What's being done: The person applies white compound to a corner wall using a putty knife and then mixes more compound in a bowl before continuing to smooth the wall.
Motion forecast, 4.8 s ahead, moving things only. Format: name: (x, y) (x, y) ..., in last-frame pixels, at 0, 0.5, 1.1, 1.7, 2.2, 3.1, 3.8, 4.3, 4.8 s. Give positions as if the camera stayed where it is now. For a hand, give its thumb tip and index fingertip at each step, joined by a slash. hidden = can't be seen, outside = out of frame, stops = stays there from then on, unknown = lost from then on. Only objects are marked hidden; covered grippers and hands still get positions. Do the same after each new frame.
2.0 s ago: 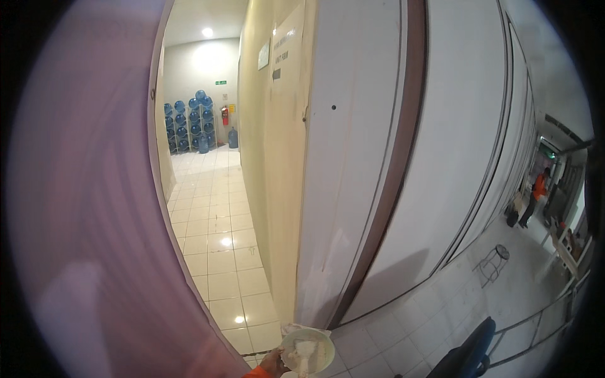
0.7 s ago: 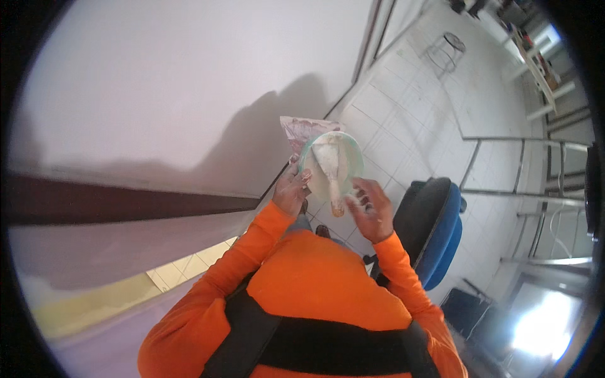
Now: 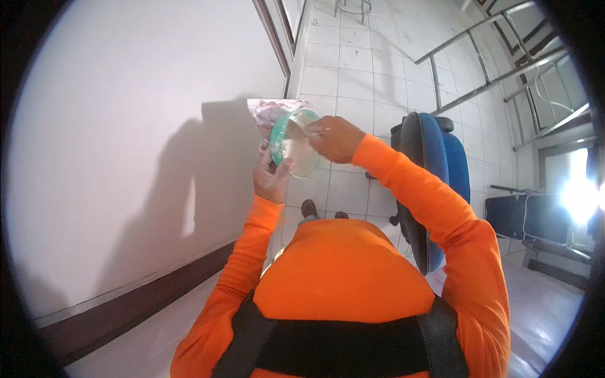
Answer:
green plastic bowl: (296, 143) (301, 145) (308, 147) (303, 150) (277, 159) (257, 221) (269, 192) (274, 154) (269, 156)
putty knife: (302, 130) (317, 147) (319, 127) (312, 139) (327, 138) (313, 133) (327, 140) (359, 161) (260, 164)
wide reddish scraper: (267, 113) (263, 113) (273, 113) (267, 117) (249, 119) (283, 152) (257, 130) (219, 151) (212, 150)
left hand: (287, 160)/(279, 143) (279, 158)/(277, 145) (293, 160)/(286, 145) (295, 162)/(284, 149) (245, 175)/(249, 156) (189, 235)/(208, 186) (207, 208)/(222, 176) (230, 182)/(239, 157) (229, 190)/(232, 164)
right hand: (310, 144)/(312, 142) (327, 163)/(321, 150) (343, 153)/(336, 135) (341, 145)/(321, 135) (360, 136)/(344, 140) (331, 142)/(314, 128) (354, 147)/(343, 140) (364, 157)/(343, 137) (292, 182)/(274, 163)

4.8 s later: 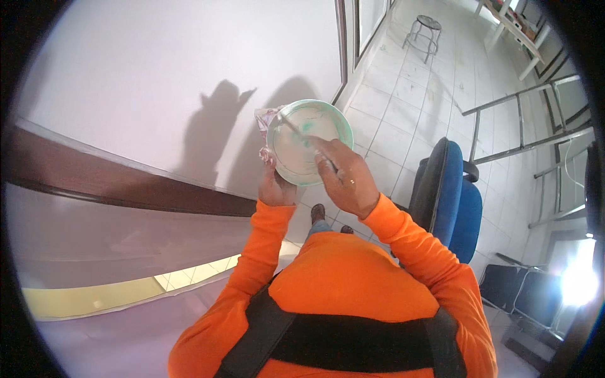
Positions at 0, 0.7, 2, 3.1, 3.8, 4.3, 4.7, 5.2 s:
green plastic bowl: (310, 141) (309, 141) (313, 134) (315, 135) (314, 144) (317, 146) (317, 134) (312, 122)
putty knife: (302, 138) (296, 160) (325, 127) (319, 142) (324, 141) (340, 143) (346, 133) (344, 128)
wide reddish scraper: (266, 118) (275, 111) (269, 105) (275, 111) (278, 120) (282, 118) (279, 108) (267, 102)
left hand: (268, 154)/(277, 137) (253, 138)/(278, 125) (289, 131)/(295, 120) (289, 134)/(298, 126) (298, 141)/(301, 134) (305, 143)/(304, 136) (305, 138)/(301, 126) (299, 131)/(292, 118)
right hand: (322, 160)/(313, 141) (324, 174)/(309, 162) (349, 158)/(343, 138) (344, 162)/(329, 145) (347, 149)/(340, 136) (363, 147)/(355, 138) (363, 143)/(359, 134) (358, 140)/(357, 133)

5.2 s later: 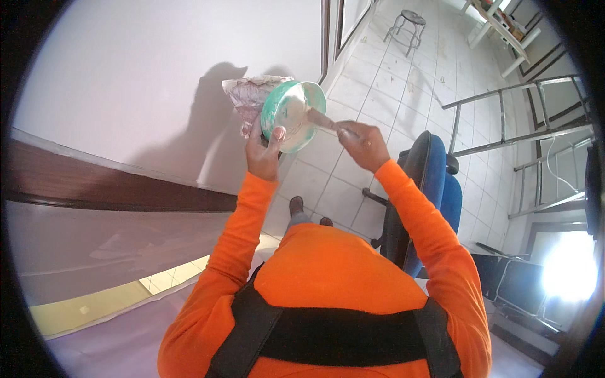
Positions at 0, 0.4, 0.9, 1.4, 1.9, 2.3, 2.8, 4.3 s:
green plastic bowl: (293, 116) (290, 111) (293, 114) (289, 111) (286, 107) (286, 105) (287, 112) (284, 105)
putty knife: (326, 122) (304, 144) (313, 98) (308, 97) (312, 105) (308, 127) (313, 132) (322, 106)
wide reddish scraper: (247, 95) (239, 95) (247, 95) (240, 93) (237, 94) (234, 95) (235, 99) (230, 97)
left hand: (280, 125)/(273, 112) (278, 125)/(268, 107) (287, 130)/(272, 109) (282, 125)/(266, 106) (276, 122)/(265, 107) (271, 122)/(265, 107) (275, 128)/(264, 110) (263, 128)/(259, 109)
right hand: (341, 134)/(339, 128) (322, 154)/(314, 161) (331, 116)/(326, 104) (326, 118)/(323, 105) (331, 120)/(327, 111) (326, 140)/(322, 130) (330, 141)/(326, 140) (341, 119)/(334, 118)

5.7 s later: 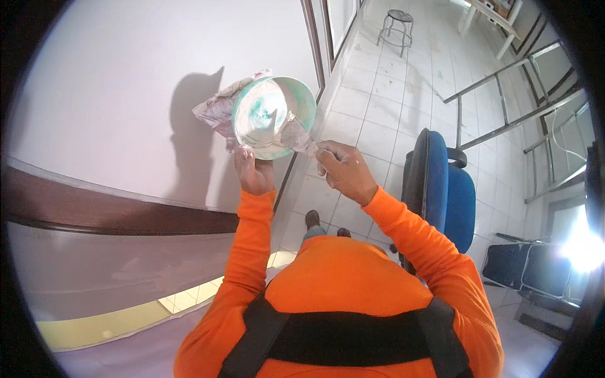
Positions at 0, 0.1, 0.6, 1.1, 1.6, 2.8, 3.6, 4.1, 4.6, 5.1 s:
green plastic bowl: (274, 117) (275, 118) (273, 117) (273, 117) (258, 116) (262, 114) (271, 116) (260, 109) stops
putty knife: (302, 142) (299, 145) (292, 142) (273, 132) (294, 122) (290, 138) (301, 107) (295, 103) (287, 115) (266, 148)
wide reddish scraper: (217, 111) (217, 111) (215, 110) (217, 110) (204, 111) (206, 106) (218, 106) (204, 103) stops
left hand: (248, 149)/(245, 131) (248, 151)/(246, 130) (245, 151)/(244, 129) (253, 148)/(246, 124) (238, 147)/(231, 124) (244, 147)/(235, 121) (257, 144)/(248, 121) (226, 142)/(230, 121) (229, 145)/(228, 121) (242, 142)/(231, 112)
right hand: (323, 152)/(314, 157) (317, 158)/(309, 161) (311, 154)/(297, 159) (302, 168)/(283, 139) (312, 141)/(301, 123) (307, 150)/(301, 151) (316, 120)/(309, 115) (322, 121)/(311, 112) (307, 129)/(300, 120) (283, 159)/(272, 162)

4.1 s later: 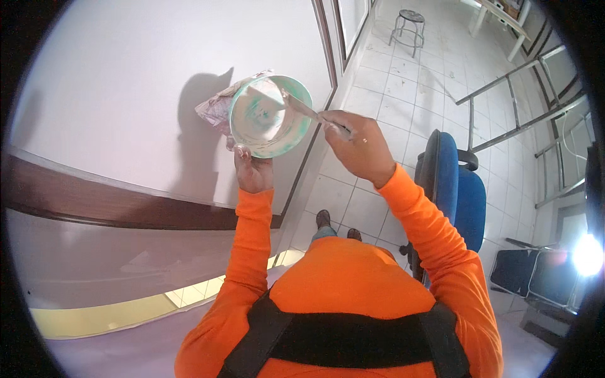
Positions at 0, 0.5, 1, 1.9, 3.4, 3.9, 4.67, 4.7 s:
green plastic bowl: (271, 116) (269, 117) (270, 118) (329, 137) (327, 128) (410, 163) (455, 177) (455, 177)
putty knife: (306, 111) (298, 122) (278, 155) (361, 147) (361, 142) (456, 168) (500, 184) (501, 184)
wide reddish scraper: (216, 110) (214, 108) (216, 109) (283, 116) (281, 112) (371, 139) (361, 170) (362, 171)
left hand: (239, 148)/(242, 126) (242, 151)/(240, 127) (255, 149)/(243, 119) (314, 152)/(306, 134) (308, 141)/(304, 127) (367, 163)/(379, 156) (336, 168)/(340, 152) (333, 168)/(337, 153)
right hand: (333, 129)/(321, 120) (318, 136)/(311, 127) (295, 165)/(284, 168) (378, 164)/(367, 157) (373, 162)/(370, 154) (436, 179)/(435, 170) (483, 187)/(485, 193) (484, 188)/(487, 193)

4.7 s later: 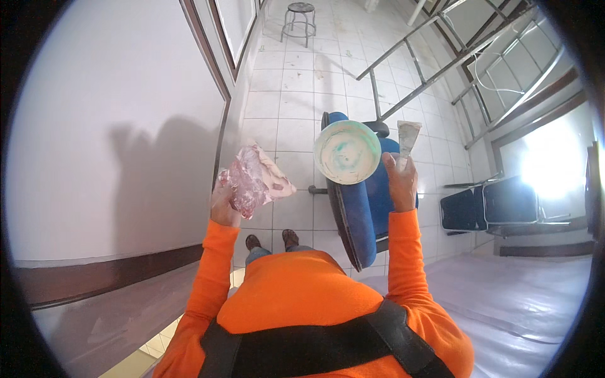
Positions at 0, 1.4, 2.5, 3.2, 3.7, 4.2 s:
putty knife: (406, 145) (221, 295) (208, 304) (254, 295) (227, 333) (188, 325)
wide reddish scraper: (257, 179) (200, 320) (202, 307) (210, 294) (202, 282) (189, 296)
left hand: (228, 186)/(229, 169) (191, 330)/(190, 305) (185, 311)/(187, 288) (198, 313)/(203, 296) (223, 324)/(211, 315) (206, 337)/(196, 332)
right hand: (387, 155)/(394, 158) (226, 305)/(230, 299) (212, 306)/(217, 313) (245, 298)/(237, 294) (225, 291)/(212, 284) (217, 312)/(207, 301)

